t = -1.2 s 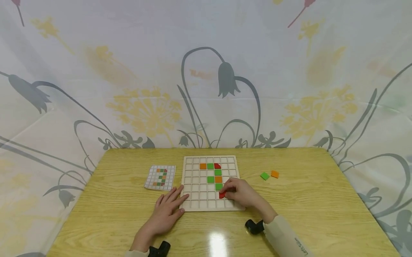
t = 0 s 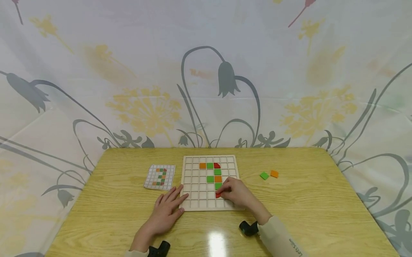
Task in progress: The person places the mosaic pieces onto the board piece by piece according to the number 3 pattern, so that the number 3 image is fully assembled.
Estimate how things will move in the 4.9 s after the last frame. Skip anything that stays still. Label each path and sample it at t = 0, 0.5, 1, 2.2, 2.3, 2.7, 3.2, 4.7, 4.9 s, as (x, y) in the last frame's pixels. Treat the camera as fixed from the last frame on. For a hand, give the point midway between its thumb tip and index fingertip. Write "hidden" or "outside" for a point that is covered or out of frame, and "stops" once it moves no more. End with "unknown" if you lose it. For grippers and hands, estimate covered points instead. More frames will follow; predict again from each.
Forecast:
green square mosaic tile: (264, 176) (264, 176) (264, 176) (264, 176) (264, 176) (264, 177) (259, 180) (216, 193) (212, 194)
right hand: (221, 193) (227, 185) (243, 178) (265, 176) (265, 176) (264, 177) (257, 178) (216, 193) (214, 194)

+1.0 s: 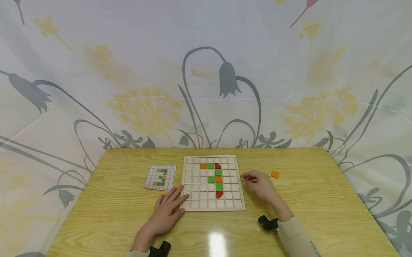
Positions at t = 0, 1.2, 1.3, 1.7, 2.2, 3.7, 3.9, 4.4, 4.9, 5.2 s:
green square mosaic tile: (267, 175) (265, 177) (265, 177) (265, 177) (259, 180) (217, 193) (213, 195) stops
right hand: (244, 178) (266, 176) (266, 176) (264, 177) (258, 179) (217, 194) (214, 194) (213, 194) (214, 194) (219, 190)

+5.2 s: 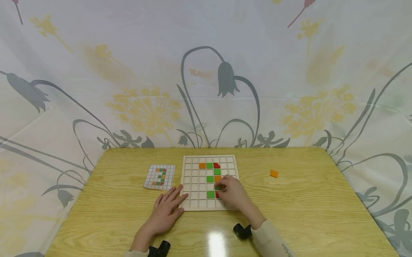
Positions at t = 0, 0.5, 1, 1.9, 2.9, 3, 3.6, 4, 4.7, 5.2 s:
orange square mosaic tile: (274, 173) (274, 173) (274, 173) (274, 173) (273, 175) (273, 175) (272, 175) (268, 176) (244, 182) (228, 186)
right hand: (218, 189) (234, 180) (253, 175) (273, 172) (274, 174) (274, 174) (273, 175) (268, 176) (245, 181) (228, 186)

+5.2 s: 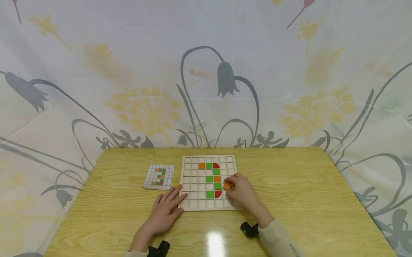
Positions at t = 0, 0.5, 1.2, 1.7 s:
orange square mosaic tile: (227, 186) (214, 191) (203, 195) (201, 196)
right hand: (228, 186) (214, 191) (204, 195) (203, 196)

